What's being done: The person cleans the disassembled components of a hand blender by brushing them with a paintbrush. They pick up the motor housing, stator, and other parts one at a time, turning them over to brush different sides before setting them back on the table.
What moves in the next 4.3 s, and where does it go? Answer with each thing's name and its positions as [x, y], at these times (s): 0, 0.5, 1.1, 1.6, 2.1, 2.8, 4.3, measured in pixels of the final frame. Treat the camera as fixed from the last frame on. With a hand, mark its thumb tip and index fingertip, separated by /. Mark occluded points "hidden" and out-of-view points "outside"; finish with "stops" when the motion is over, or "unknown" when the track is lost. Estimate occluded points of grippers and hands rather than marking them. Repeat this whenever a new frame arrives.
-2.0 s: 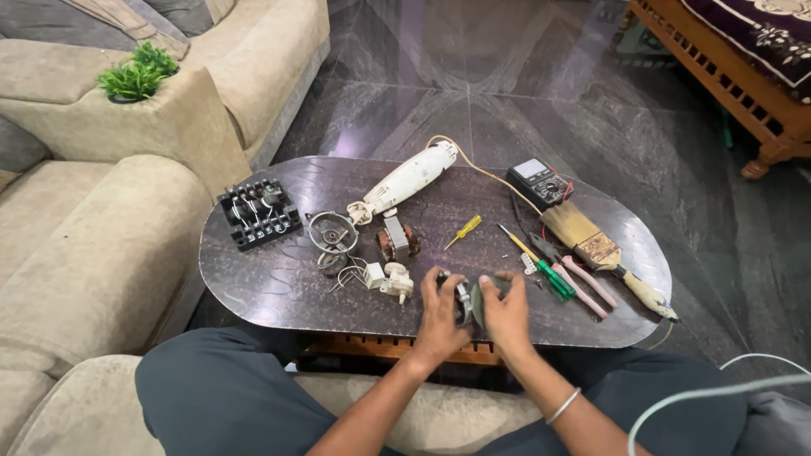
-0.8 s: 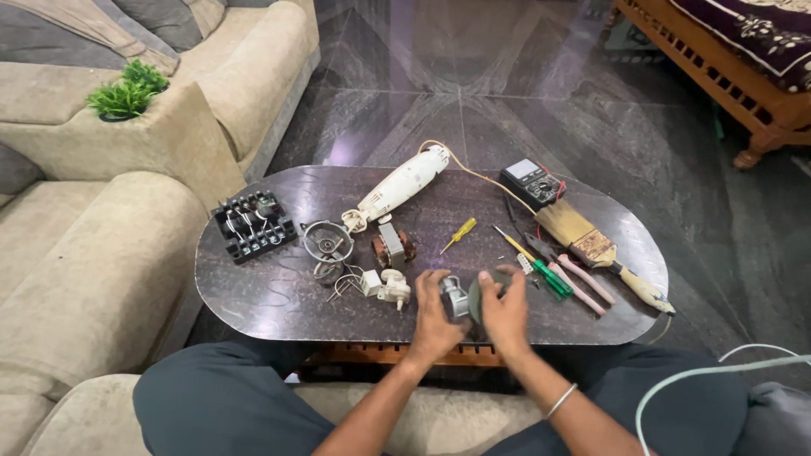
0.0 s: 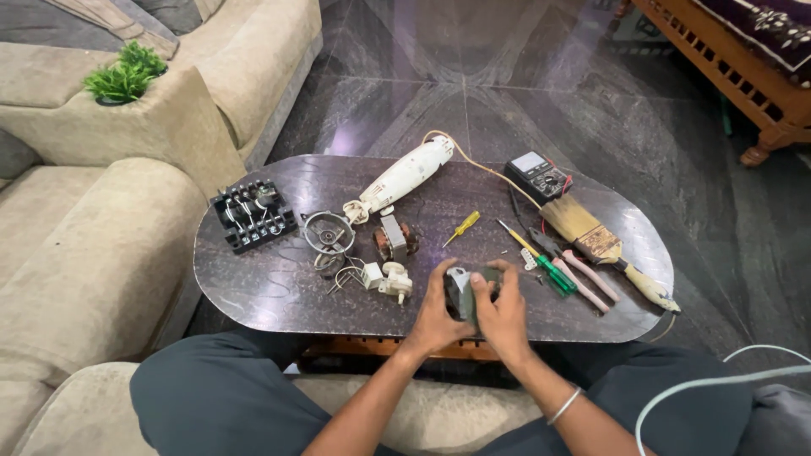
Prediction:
silver metal motor end housing: [457, 291] [458, 295] [456, 294] [464, 309] [460, 301] stops
left hand: [480, 323]/[452, 260] [477, 327]/[461, 270] [470, 322]/[458, 271] [468, 338]/[463, 281] [474, 331]/[460, 273] stops

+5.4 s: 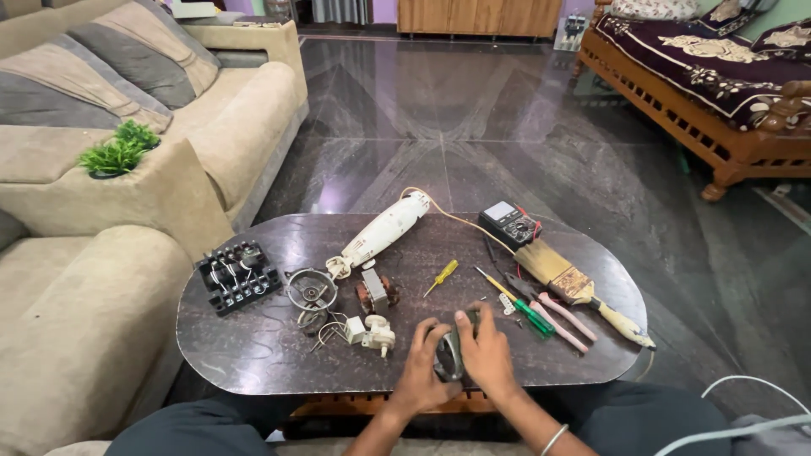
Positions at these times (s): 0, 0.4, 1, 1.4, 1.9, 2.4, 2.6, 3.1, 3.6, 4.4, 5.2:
dark green abrasive disc: [460, 342] [469, 326] [460, 338] [462, 331] [451, 352] [460, 333] [452, 351] [455, 346] [464, 342] [445, 359] [458, 336]
left hand: [457, 385]/[447, 329] [456, 374]/[443, 320] [457, 380]/[444, 327] [453, 376]/[443, 326] [456, 363]/[436, 320] [453, 365]/[430, 328] [450, 355]/[429, 323] [451, 361]/[430, 324] [456, 368]/[434, 325] [451, 357]/[429, 321] [456, 375]/[433, 329]
right hand: [461, 313]/[472, 303] [474, 298]/[482, 295] [460, 314]/[470, 302] [468, 311]/[472, 305] [459, 321]/[469, 312] [468, 313]/[478, 310] [459, 323]/[471, 318] [462, 315]/[467, 310] [466, 318]/[471, 313] [454, 328]/[459, 322] [463, 313]/[466, 309]

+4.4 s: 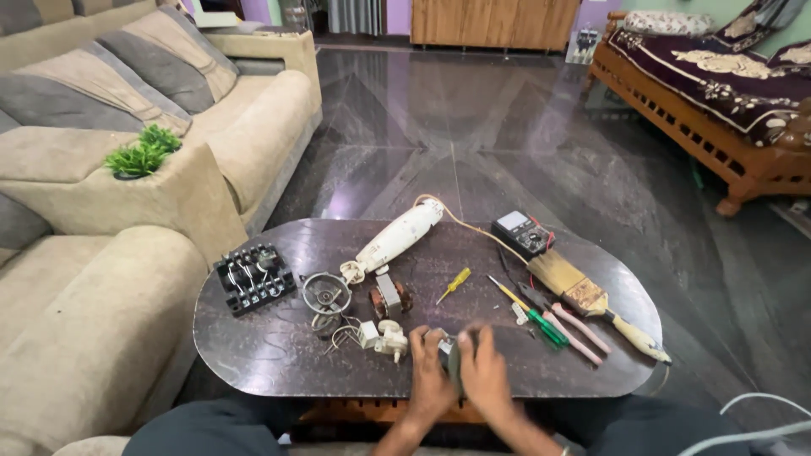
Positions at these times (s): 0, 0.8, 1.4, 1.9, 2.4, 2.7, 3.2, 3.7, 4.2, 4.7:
silver metal motor end housing: [446, 353] [453, 356] [453, 354] [449, 360] [458, 364] stops
dark green abrasive disc: [456, 365] [470, 342] [493, 340] [467, 364] [471, 345] [473, 341] [473, 340] [474, 344] [481, 363] [477, 343]
left hand: [462, 363]/[441, 326] [467, 381]/[446, 334] [469, 371]/[445, 336] [470, 384]/[449, 339] [466, 391]/[456, 340] [466, 391]/[457, 338] [464, 394]/[460, 339] [462, 391]/[459, 337] [464, 397]/[459, 331] [463, 398]/[462, 332]
right hand: [466, 334]/[471, 328] [476, 319]/[478, 315] [500, 312]/[496, 313] [473, 331]/[475, 326] [477, 320]/[478, 315] [480, 320]/[481, 314] [478, 322]/[479, 315] [480, 322]/[480, 314] [485, 328]/[487, 320] [483, 315]/[484, 313]

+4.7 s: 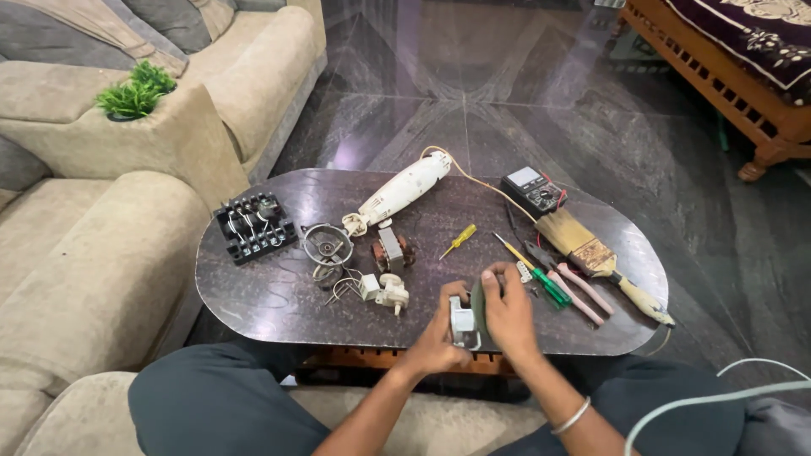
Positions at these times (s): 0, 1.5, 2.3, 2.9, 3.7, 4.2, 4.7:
silver metal motor end housing: [464, 322] [457, 306] [464, 321] [461, 324] [459, 319] [446, 307] [449, 304]
dark green abrasive disc: [480, 305] [523, 297] [482, 319] [474, 313] [482, 295] [490, 312] [478, 319]
left hand: [464, 358]/[465, 294] [482, 336]/[444, 272] [479, 351]/[461, 283] [478, 353]/[460, 289] [474, 350]/[459, 293] [469, 334]/[441, 280] [468, 330]/[440, 273]
right hand: [487, 278]/[488, 276] [529, 269]/[526, 262] [482, 289]/[490, 281] [481, 280]/[490, 274] [490, 268]/[502, 266] [495, 283]/[498, 278] [479, 292]/[484, 287]

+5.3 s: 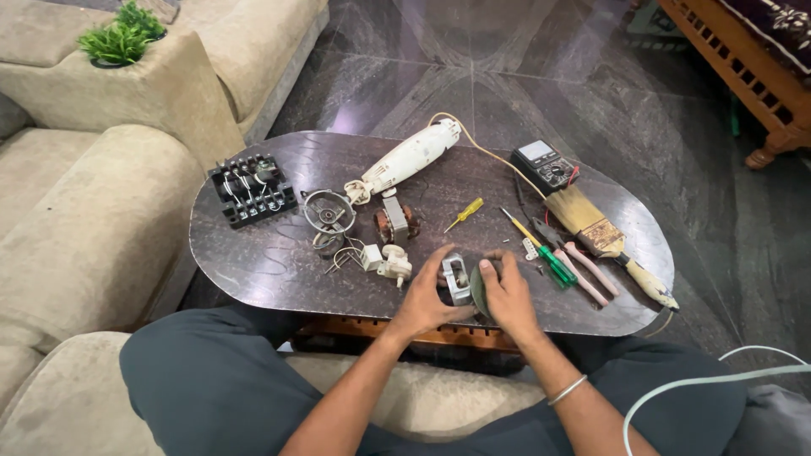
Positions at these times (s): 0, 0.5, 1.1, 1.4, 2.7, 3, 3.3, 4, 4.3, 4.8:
dark green abrasive disc: [480, 290] [476, 291] [474, 274] [464, 283] [468, 287] [479, 272] [478, 275] [474, 274] [464, 291] [477, 275]
left hand: [475, 309]/[451, 243] [469, 310]/[446, 246] [480, 297]/[446, 245] [471, 283]/[442, 236] [479, 303]/[451, 248] [475, 313]/[457, 257] [472, 317]/[459, 261] [471, 316]/[459, 257] [475, 309]/[457, 252] [472, 314]/[463, 258]
right hand: [485, 263]/[490, 256] [483, 264]/[491, 255] [482, 256]/[492, 247] [473, 265]/[482, 254] [479, 269]/[489, 261] [493, 250]/[502, 244] [491, 252]/[501, 247] [486, 253]/[496, 248] [474, 269]/[484, 259] [488, 247]/[495, 243]

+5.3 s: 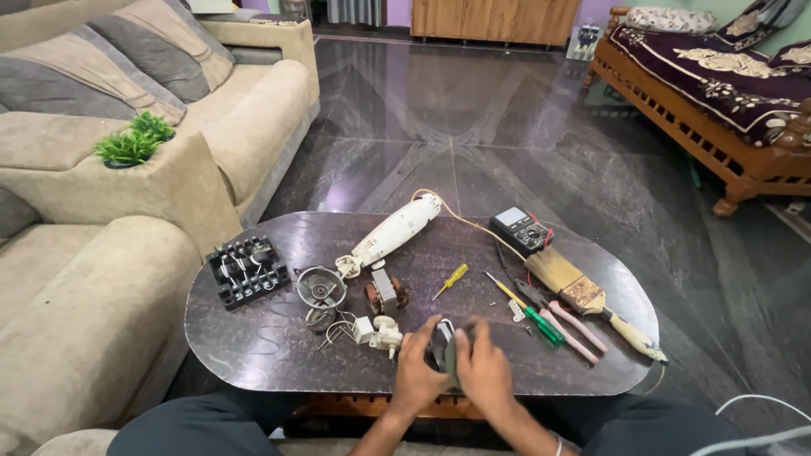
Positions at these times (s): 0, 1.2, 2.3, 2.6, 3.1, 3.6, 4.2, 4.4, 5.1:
silver metal motor end housing: [440, 346] [442, 346] [446, 348] [445, 348] [451, 352] [454, 353] [445, 349] [455, 354] [453, 352]
dark green abrasive disc: [452, 357] [454, 361] [462, 350] [459, 356] [466, 338] [473, 336] [458, 358] [473, 336] [471, 340]
right hand: [460, 333]/[468, 323] [458, 336]/[465, 327] [466, 323]/[475, 317] [464, 328]/[473, 319] [472, 315]/[479, 310] [480, 311]/[487, 307] [463, 330]/[472, 320] [481, 310]/[488, 304] [477, 314]/[485, 308]

